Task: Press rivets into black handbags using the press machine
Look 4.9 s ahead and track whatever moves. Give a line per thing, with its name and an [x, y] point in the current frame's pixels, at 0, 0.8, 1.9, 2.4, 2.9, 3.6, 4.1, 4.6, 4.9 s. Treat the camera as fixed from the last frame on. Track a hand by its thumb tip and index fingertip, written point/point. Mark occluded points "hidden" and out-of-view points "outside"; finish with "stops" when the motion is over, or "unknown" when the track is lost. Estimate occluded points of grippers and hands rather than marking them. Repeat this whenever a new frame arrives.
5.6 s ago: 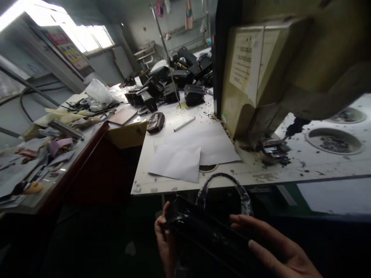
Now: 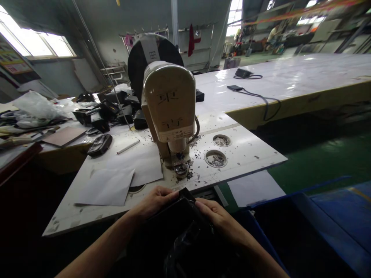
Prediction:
black handbag with plastic-wrapped handles: [180, 236] [175, 212] [177, 185] [175, 197] [171, 205] [168, 221] [171, 222] [178, 195] [174, 189]
left hand: [179, 193]/[176, 208] [169, 228]/[184, 179] [156, 177]/[176, 171] [160, 200]/[182, 178] [154, 207]/[174, 192] [157, 218]/[164, 214] [156, 246]/[171, 197] [153, 189]/[175, 180] [157, 177]/[174, 171]
right hand: [196, 201]/[188, 212] [183, 178]/[183, 191] [184, 168]/[181, 179] [179, 180]/[178, 190] [181, 186]/[178, 194] [178, 201]/[173, 199] [184, 195]/[179, 198] [184, 172]/[181, 181] [183, 168]/[182, 180]

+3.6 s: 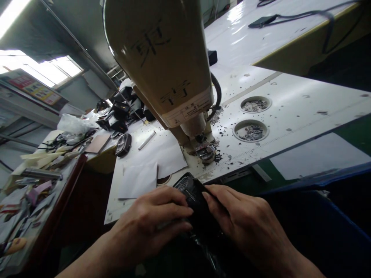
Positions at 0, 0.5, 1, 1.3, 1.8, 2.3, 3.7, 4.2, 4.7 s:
black handbag with plastic-wrapped handles: [200, 224] [205, 223] [208, 187] [201, 179] [201, 173] [191, 176] [196, 185] [197, 183] [197, 183]
left hand: [185, 221]/[194, 217] [193, 253]/[198, 196] [176, 182]/[200, 170] [178, 168]/[197, 159] [180, 173]/[197, 152] [192, 151]/[189, 157] [200, 148]/[190, 162] [199, 146]/[194, 153] unknown
right hand: [209, 198]/[202, 194] [214, 187]/[209, 190] [208, 158]/[207, 169] [207, 154]/[208, 167] [208, 152]/[214, 169] [204, 154]/[205, 171] [204, 157]/[206, 169] [204, 152]/[205, 162] [206, 153]/[206, 162]

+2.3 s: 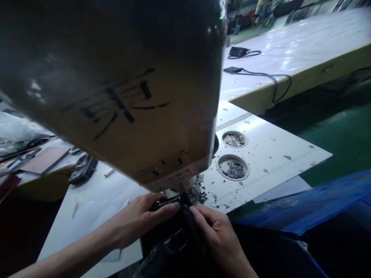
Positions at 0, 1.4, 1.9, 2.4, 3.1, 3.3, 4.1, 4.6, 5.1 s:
black handbag with plastic-wrapped handles: [174, 243] [179, 258] [181, 251] [181, 248] outside outside outside outside outside
left hand: [177, 204]/[172, 203] [187, 198]/[173, 213] [185, 192]/[177, 197] unknown
right hand: [191, 206]/[191, 227] [191, 208]/[191, 222] [192, 202]/[191, 210] [193, 202]/[192, 209] [188, 272]/[181, 268] outside outside outside outside

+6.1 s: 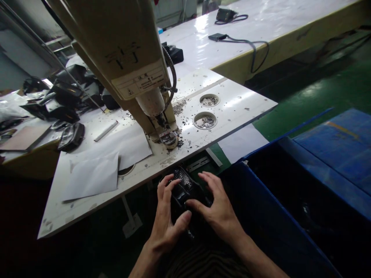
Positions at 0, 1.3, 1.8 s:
black handbag with plastic-wrapped handles: [187, 197] [186, 219] [167, 229]
left hand: [187, 211]/[180, 183] [188, 204]/[163, 176] [166, 203]/[162, 173]
right hand: [189, 199]/[199, 176] [197, 200]/[192, 188] [176, 191]/[170, 180]

